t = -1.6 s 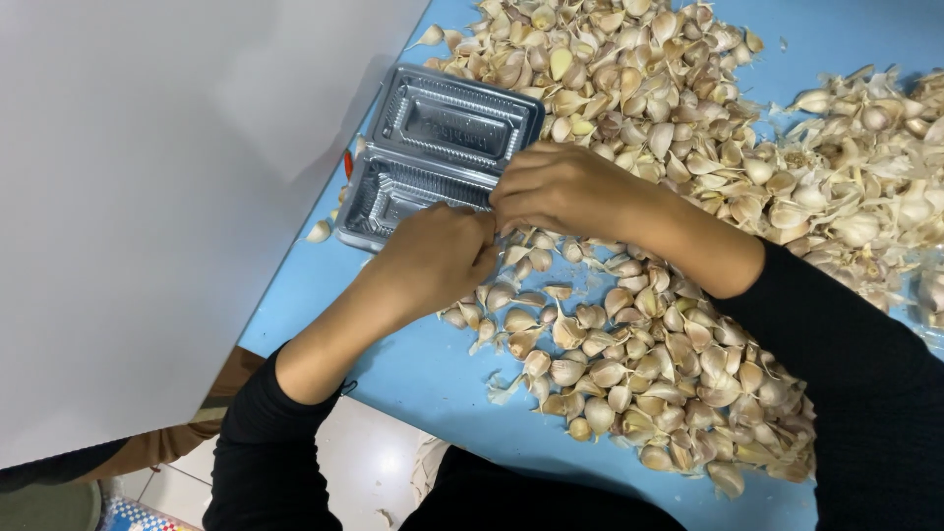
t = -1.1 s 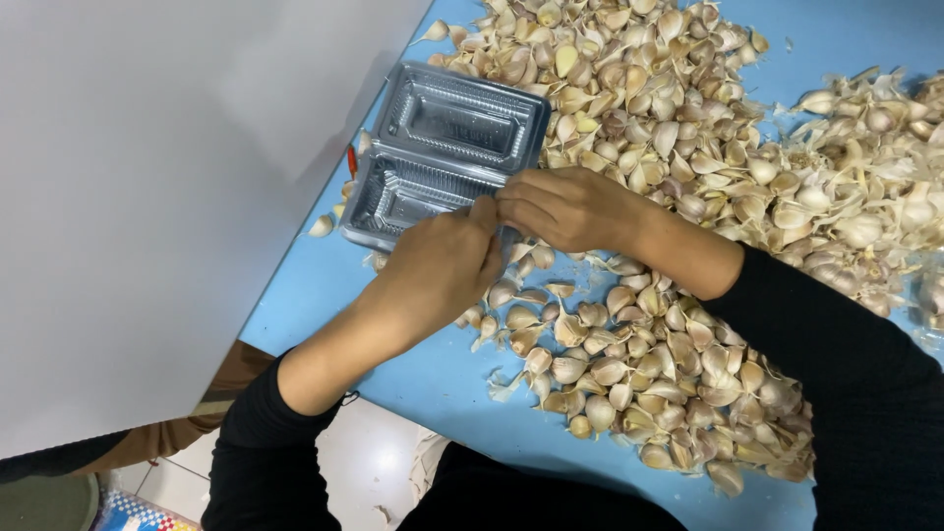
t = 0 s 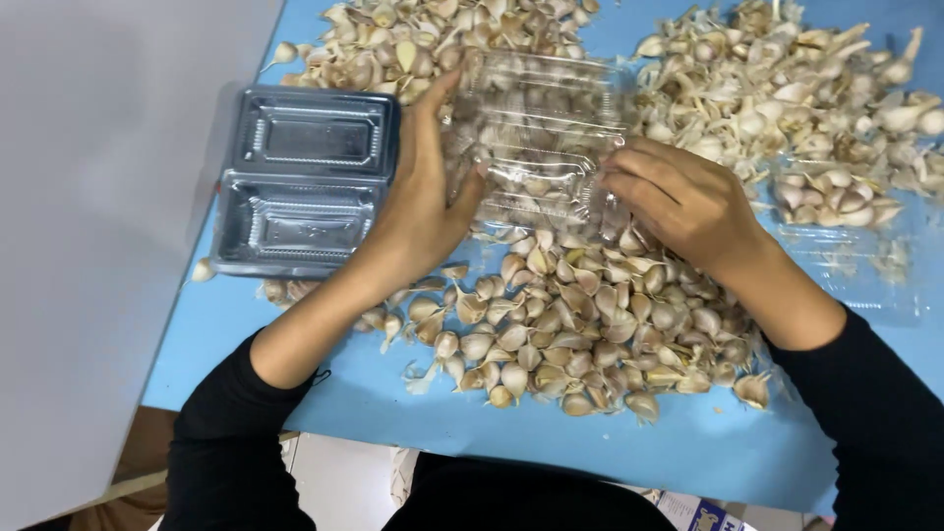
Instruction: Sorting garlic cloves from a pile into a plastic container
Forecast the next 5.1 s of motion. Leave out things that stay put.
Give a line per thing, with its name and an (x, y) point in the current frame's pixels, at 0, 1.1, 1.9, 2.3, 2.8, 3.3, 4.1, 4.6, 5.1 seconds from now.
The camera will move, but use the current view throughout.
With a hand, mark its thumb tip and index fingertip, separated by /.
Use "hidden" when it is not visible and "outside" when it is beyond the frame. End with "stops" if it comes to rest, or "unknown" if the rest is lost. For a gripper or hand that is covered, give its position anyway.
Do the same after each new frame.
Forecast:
clear plastic clamshell container: (534, 145) (592, 164) (590, 175) stops
pale garlic clove: hidden hidden (727, 243) (701, 240) (665, 229) (633, 252) hidden hidden hidden
left hand: (484, 177)/(456, 76) (508, 215)/(539, 111) (705, 277)/(711, 193) (652, 253)/(660, 217) (575, 234)/(634, 233) (603, 256)/(613, 233) (599, 247)/(604, 229) (606, 247)/(638, 233) (651, 272)/(677, 265)
right hand: (612, 185)/(609, 183) (666, 283)/(652, 245) (713, 250)/(713, 232) (694, 245)/(699, 222) (668, 247)/(661, 218) (649, 252)/(642, 235) (647, 248)/(642, 238) (699, 256)/(687, 235) (731, 294)/(719, 264)

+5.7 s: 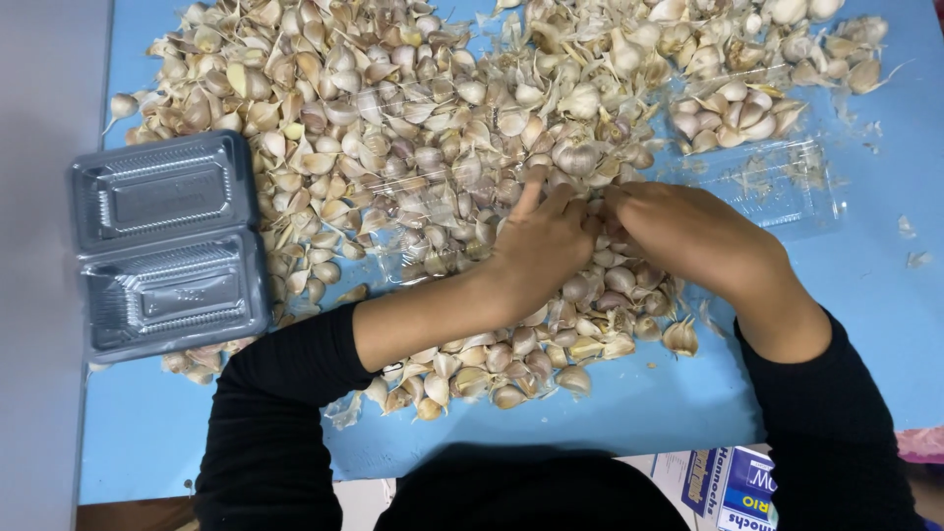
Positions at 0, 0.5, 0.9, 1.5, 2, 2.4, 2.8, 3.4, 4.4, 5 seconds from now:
left hand: (551, 242)/(576, 227) (567, 222)/(591, 213) (487, 199)/(506, 199) (449, 252)/(460, 231) (453, 253)/(463, 239) (452, 249)/(464, 238) (499, 281)/(514, 275) (485, 274)/(509, 280) (410, 227)/(460, 209) (436, 232)/(459, 220)
right hand: (650, 235)/(637, 243) (601, 253)/(603, 219) (584, 217)/(582, 197) (509, 217)/(509, 200) (510, 224)/(498, 215) (518, 224)/(501, 211) (568, 289)/(558, 268) (586, 302)/(560, 289) (546, 239)/(524, 207) (510, 219)/(494, 204)

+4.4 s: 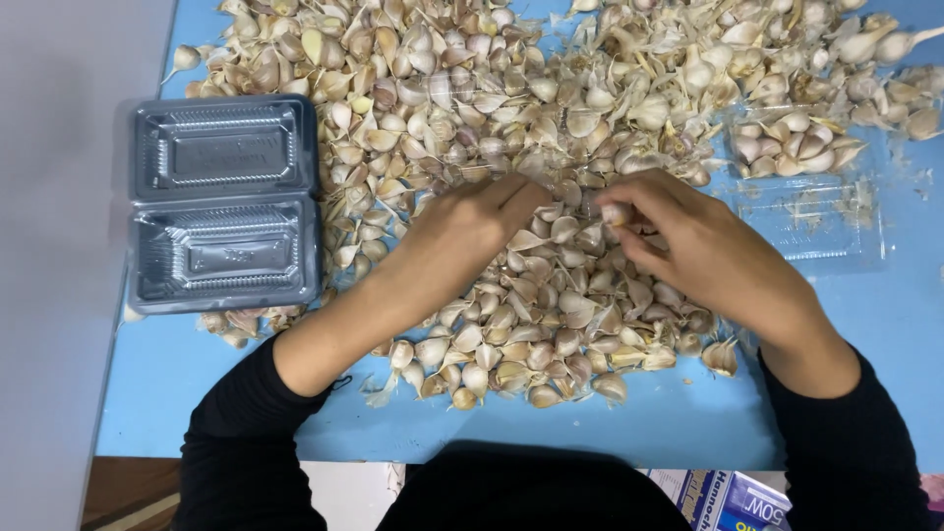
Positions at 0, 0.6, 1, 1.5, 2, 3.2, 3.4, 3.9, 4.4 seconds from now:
pinkish garlic clove: hidden hidden hidden hidden hidden hidden (612, 272) (569, 183) (530, 196)
left hand: (482, 214)/(540, 202) (502, 223)/(529, 213) (502, 215)/(522, 207) (511, 222)/(530, 213) (513, 217)/(535, 211) (544, 270)/(560, 265) (541, 267)/(562, 251) (510, 193)/(521, 183) (495, 188)/(509, 179)
right hand: (617, 242)/(601, 208) (576, 219)/(563, 202) (574, 214)/(569, 202) (574, 217)/(572, 201) (594, 214)/(588, 198) (621, 305)/(605, 264) (626, 288)/(618, 279) (579, 199)/(582, 171) (548, 202)/(546, 183)

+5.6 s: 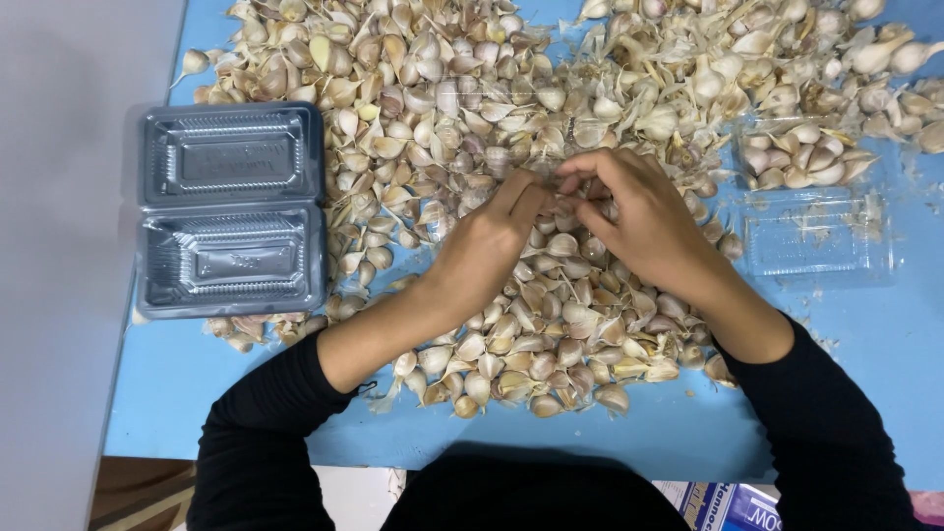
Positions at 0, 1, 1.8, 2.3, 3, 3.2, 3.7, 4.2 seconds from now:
left hand: (522, 213)/(544, 204) (516, 219)/(536, 210) (500, 251)/(521, 214) (517, 253)/(532, 226) (491, 305)/(528, 296) (513, 290)/(521, 291) (550, 291)/(554, 259) (494, 205)/(506, 205)
right hand: (576, 213)/(565, 175) (572, 207)/(568, 188) (561, 222)/(550, 202) (585, 247)/(569, 220) (631, 317)/(583, 290) (625, 318)/(586, 289) (598, 296)/(588, 266) (590, 226)/(583, 200)

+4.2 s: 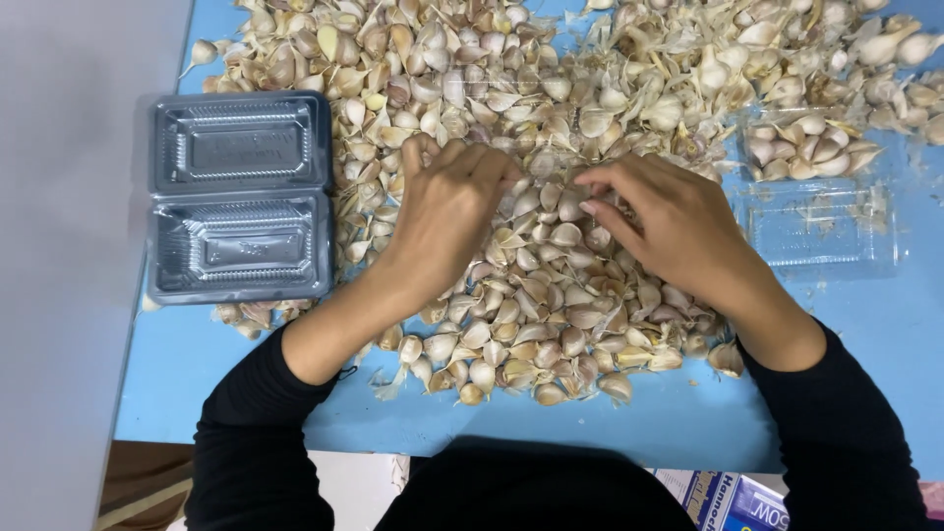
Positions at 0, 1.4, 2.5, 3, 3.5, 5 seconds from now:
left hand: (500, 189)/(511, 188) (475, 208)/(522, 185) (525, 207)/(528, 187) (486, 217)/(495, 200) (454, 219)/(487, 195) (496, 205)/(506, 197)
right hand: (595, 211)/(588, 184) (644, 207)/(648, 209) (638, 214)/(630, 200) (632, 244)/(624, 220) (648, 211)/(648, 206) (564, 202)/(556, 196)

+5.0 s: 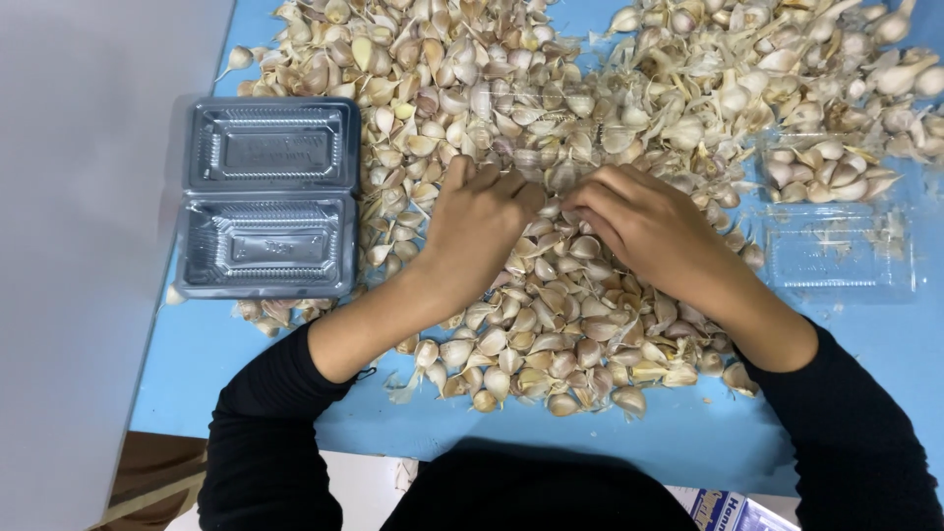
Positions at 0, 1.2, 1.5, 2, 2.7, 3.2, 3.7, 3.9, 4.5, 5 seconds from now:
plump garlic clove: hidden hidden hidden hidden (589, 253) (505, 234) hidden hidden hidden hidden
left hand: (522, 218)/(533, 210) (652, 252)/(647, 249) (653, 259)/(651, 247) (648, 278)/(646, 243) (566, 266)/(579, 239) (474, 244)/(490, 224) (482, 237)/(494, 229) (486, 244)/(494, 233) (522, 298)/(509, 290) (503, 307)/(496, 305)
right hand: (588, 218)/(581, 212) (676, 288)/(664, 246) (679, 279)/(666, 247) (679, 266)/(661, 241) (616, 257)/(616, 248) (538, 234)/(537, 220) (528, 253)/(524, 240) (530, 263)/(518, 252) (552, 326)/(534, 310) (543, 317)/(536, 310)

